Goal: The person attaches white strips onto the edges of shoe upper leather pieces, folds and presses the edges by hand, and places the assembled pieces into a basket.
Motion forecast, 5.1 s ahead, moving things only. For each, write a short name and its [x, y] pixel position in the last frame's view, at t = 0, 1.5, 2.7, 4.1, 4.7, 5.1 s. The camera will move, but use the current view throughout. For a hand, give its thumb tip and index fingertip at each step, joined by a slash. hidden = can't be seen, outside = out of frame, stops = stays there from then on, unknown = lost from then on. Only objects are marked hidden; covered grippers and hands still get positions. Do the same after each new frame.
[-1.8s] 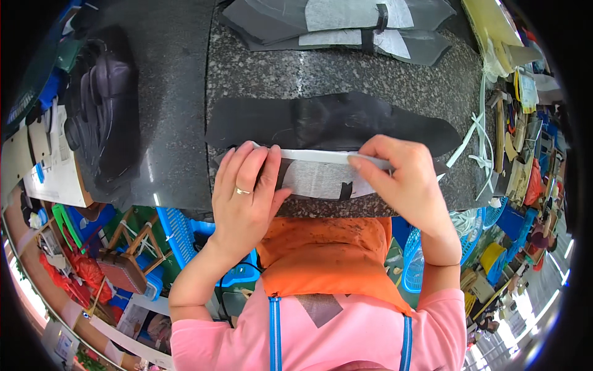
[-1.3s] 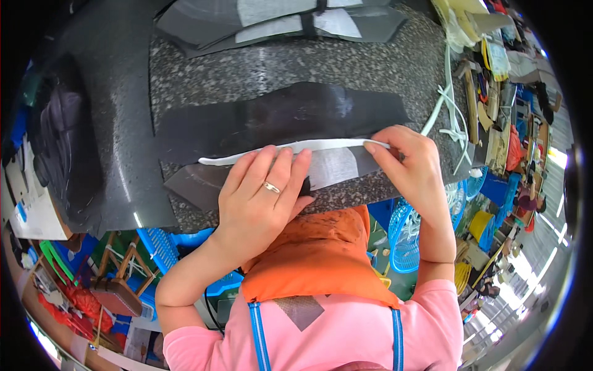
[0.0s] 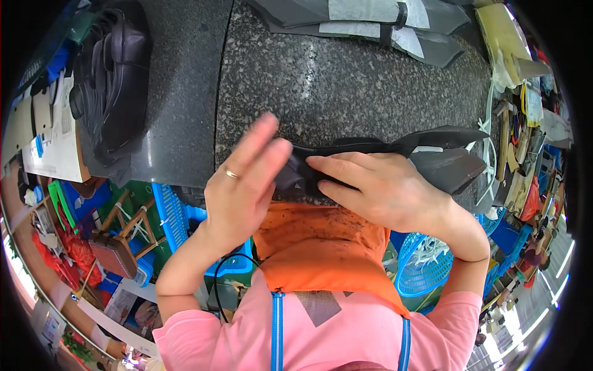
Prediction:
black leather shoe upper piece: [338, 167] [357, 150] [361, 155] [317, 72] [296, 74] [296, 64]
left hand: [268, 173]/[275, 135] [367, 177]/[383, 154] [351, 164]/[348, 157] [245, 104]/[202, 73] [212, 80]/[198, 75] [169, 67]/[167, 65]
right hand: [344, 201]/[332, 179] [414, 150]/[421, 131] [372, 176]/[373, 165] [239, 79]/[248, 75] [209, 119]/[228, 100] [205, 124]/[219, 100]

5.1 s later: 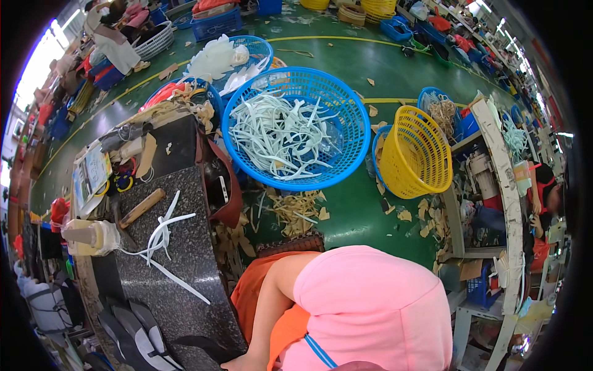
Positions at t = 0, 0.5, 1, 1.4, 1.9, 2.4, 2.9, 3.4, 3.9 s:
black leather shoe upper piece: [208, 348] [209, 345] [210, 349] [212, 346] [228, 339] [229, 339] [231, 336] [234, 339] [209, 367]
left hand: outside outside outside outside [256, 347]/[228, 344] [256, 346]/[239, 342] [256, 345]/[243, 339] [259, 351]/[243, 345] [226, 369]/[211, 361]
right hand: outside outside outside [250, 370]/[246, 368] [243, 334]/[227, 344] [246, 331]/[235, 333] [247, 330]/[235, 335] [243, 334]/[242, 333] [206, 365]/[203, 361]

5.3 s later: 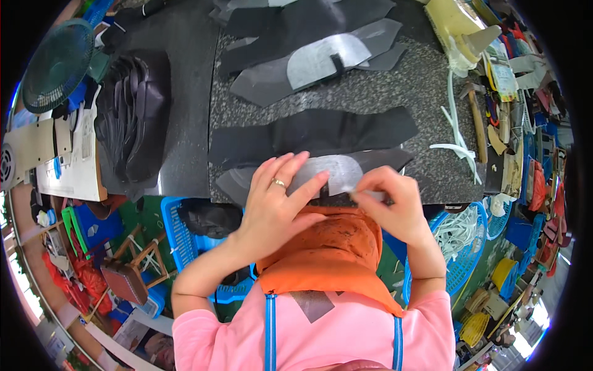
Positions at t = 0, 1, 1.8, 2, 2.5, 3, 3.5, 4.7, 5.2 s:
black leather shoe upper piece: [315, 156] [305, 159] [312, 156] [293, 159] [300, 180] [319, 183] [319, 177] [335, 164] [322, 174]
thin white strip: [357, 193] [307, 165] [312, 165] [292, 168] [328, 167] [370, 166] [370, 137] hidden hidden
left hand: [308, 202]/[322, 175] [282, 198]/[283, 169] [319, 198]/[322, 182] [283, 199]/[286, 187] [245, 194]/[220, 151] [287, 222]/[291, 177] [335, 189]/[337, 163] [336, 192]/[348, 179] [310, 203]/[311, 183]
right hand: [354, 197]/[359, 187] [333, 160]/[351, 158] [354, 145]/[365, 116] [303, 146]/[307, 120] [306, 212]/[291, 189] [297, 214]/[288, 200] [372, 180]/[361, 154] [378, 166]/[382, 138] [338, 183]/[336, 172]

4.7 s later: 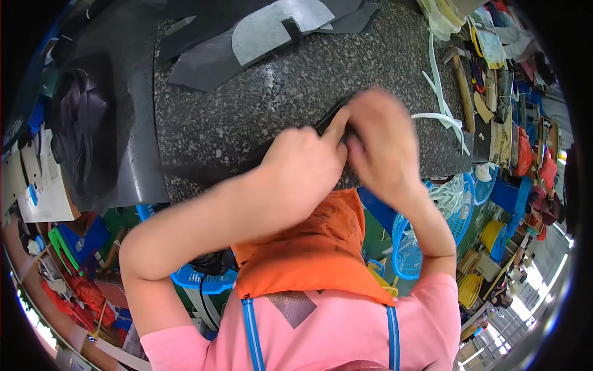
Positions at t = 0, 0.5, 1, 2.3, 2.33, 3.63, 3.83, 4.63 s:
black leather shoe upper piece: [301, 144] [287, 158] [290, 158] [286, 159] [285, 161] [261, 111] [256, 137] hidden
black leather shoe upper piece: [264, 26] [264, 26] [264, 26] [264, 26] [264, 26] [264, 26] [264, 26] [264, 1]
left hand: [307, 173]/[319, 157] [278, 190]/[276, 168] [280, 177]/[277, 171] [261, 204]/[265, 176] [263, 204]/[267, 175] [256, 184]/[243, 155] [262, 190]/[257, 150] [281, 33]/outside
right hand: [352, 140]/[354, 109] [306, 165]/[303, 153] [312, 179]/[306, 172] [288, 199]/[275, 182] [288, 199]/[274, 183] [302, 175]/[302, 156] [297, 163]/[286, 151] [433, 113]/[431, 103]

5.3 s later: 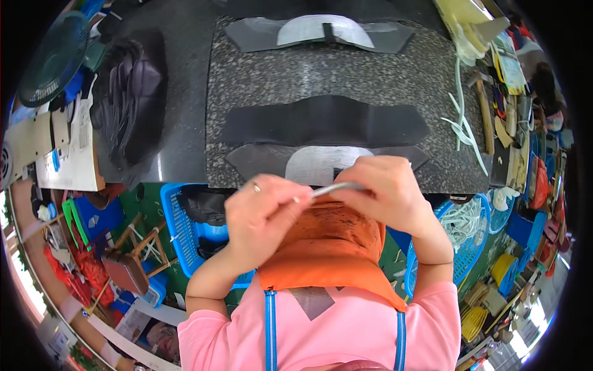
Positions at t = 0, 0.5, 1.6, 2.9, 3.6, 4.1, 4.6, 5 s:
black leather shoe upper piece: [326, 144] [326, 144] [329, 145] [323, 169] [333, 165] [331, 163] [331, 161] [339, 163]
thin white strip: [332, 188] [315, 160] [331, 153] hidden [389, 132] hidden hidden hidden
left hand: [304, 193]/[303, 187] [250, 156]/[240, 133] [331, 194]/[341, 161] [238, 188]/[249, 149] [343, 174]/[351, 150] [345, 187]/[355, 170] [353, 182]/[365, 166] [328, 173]/[331, 165]
right hand: [336, 194]/[344, 184] [340, 164]/[350, 164] [384, 150]/[410, 152] [323, 205]/[311, 186] [395, 177]/[386, 146] [390, 152]/[396, 128] [396, 152]/[399, 128] [368, 181]/[374, 150]

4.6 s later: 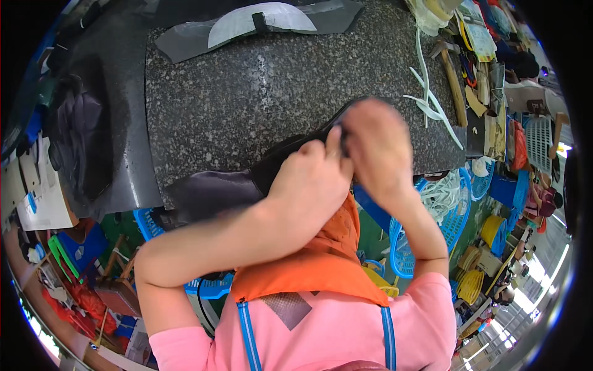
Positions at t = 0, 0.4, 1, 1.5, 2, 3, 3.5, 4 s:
black leather shoe upper piece: [287, 160] [294, 162] [296, 162] [269, 186] [253, 141] hidden hidden hidden
stack of folded black leather uppers: [82, 130] [82, 130] [82, 130] [82, 130] [82, 130] [92, 122] [84, 132] [101, 136]
left hand: [315, 177]/[326, 159] [284, 173]/[287, 165] [291, 185]/[291, 179] [255, 198]/[176, 153] [259, 171]/[251, 131] [56, 125]/[57, 139] [55, 125]/[62, 128] [74, 112]/[65, 98]
right hand: [359, 138]/[358, 113] [329, 175]/[332, 141] [317, 193]/[312, 179] [298, 192]/[297, 178] [279, 154]/[271, 146] [147, 111]/[137, 87] [126, 101]/[103, 78] [149, 156]/[144, 150]

